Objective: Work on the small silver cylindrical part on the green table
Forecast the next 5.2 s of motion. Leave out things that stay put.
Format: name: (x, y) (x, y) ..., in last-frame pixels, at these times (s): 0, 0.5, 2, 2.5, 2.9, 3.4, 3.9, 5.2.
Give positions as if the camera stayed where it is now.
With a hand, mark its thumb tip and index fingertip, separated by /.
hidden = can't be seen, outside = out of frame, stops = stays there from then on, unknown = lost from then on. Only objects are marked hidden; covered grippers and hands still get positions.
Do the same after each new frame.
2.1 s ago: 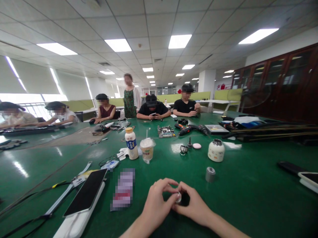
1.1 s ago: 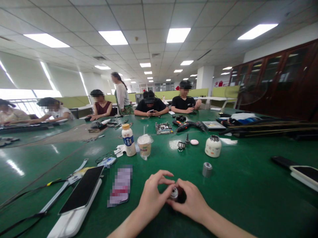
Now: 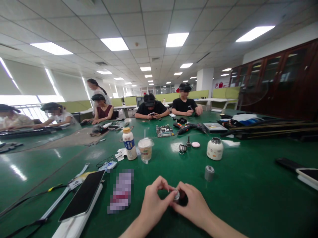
left hand: (174, 190)/(168, 190) (173, 191)/(171, 192) (173, 195)/(174, 181) (172, 187)/(167, 178) (163, 188)/(162, 181) (178, 194)/(172, 190) (175, 194)/(175, 191) (172, 187)/(167, 181)

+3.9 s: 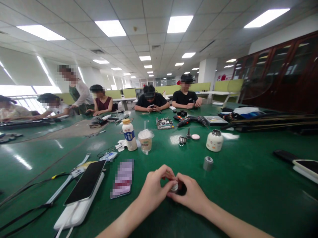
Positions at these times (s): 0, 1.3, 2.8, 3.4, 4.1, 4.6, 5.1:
left hand: (175, 182)/(175, 179) (172, 176)/(167, 170) (174, 185)/(177, 186) (175, 184)/(175, 167) (175, 184)/(173, 163) (163, 177)/(162, 163) (170, 175)/(166, 168)

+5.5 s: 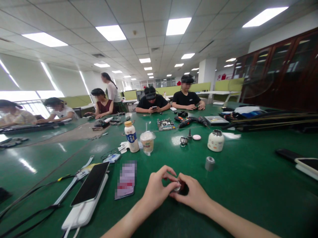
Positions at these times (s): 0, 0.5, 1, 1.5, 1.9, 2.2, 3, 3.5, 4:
left hand: (178, 185)/(176, 176) (172, 185)/(179, 174) (176, 185)/(178, 174) (177, 183)/(175, 174) (164, 173)/(163, 171) (166, 173)/(163, 169) (175, 184)/(175, 175) (175, 184)/(176, 174) (177, 184)/(174, 172)

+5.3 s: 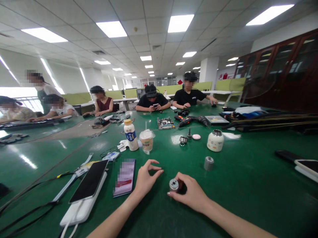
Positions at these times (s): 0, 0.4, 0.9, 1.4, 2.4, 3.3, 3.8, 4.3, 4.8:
left hand: (164, 171)/(160, 165) (177, 182)/(172, 173) (174, 183)/(173, 171) (176, 183)/(173, 168) (169, 172)/(165, 163) (177, 183)/(174, 178) (172, 183)/(175, 176) (175, 184)/(174, 174) (177, 185)/(175, 169)

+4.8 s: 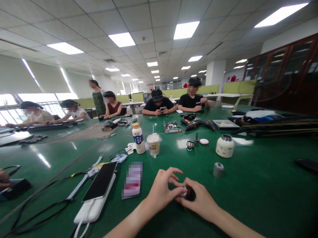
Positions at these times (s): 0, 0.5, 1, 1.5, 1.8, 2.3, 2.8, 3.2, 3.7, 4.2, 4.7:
left hand: (185, 191)/(182, 174) (172, 175)/(168, 162) (172, 179)/(169, 170) (184, 187)/(180, 180) (181, 190)/(183, 180) (181, 189)/(183, 176) (183, 188)/(183, 177) (171, 173)/(166, 162) (174, 177)/(169, 166) (184, 188)/(183, 177) (184, 191)/(182, 175)

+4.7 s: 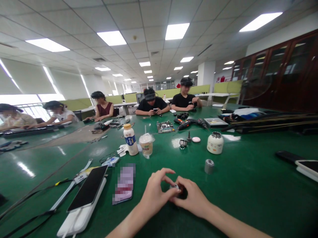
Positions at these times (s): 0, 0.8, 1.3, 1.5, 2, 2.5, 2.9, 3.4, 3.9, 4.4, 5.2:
left hand: (176, 190)/(175, 174) (164, 179)/(161, 167) (176, 185)/(171, 172) (174, 188)/(175, 175) (177, 190)/(174, 173) (158, 176)/(159, 164) (163, 175)/(160, 168) (176, 187)/(175, 178) (174, 187)/(176, 175) (167, 176)/(163, 164) (176, 185)/(171, 174)

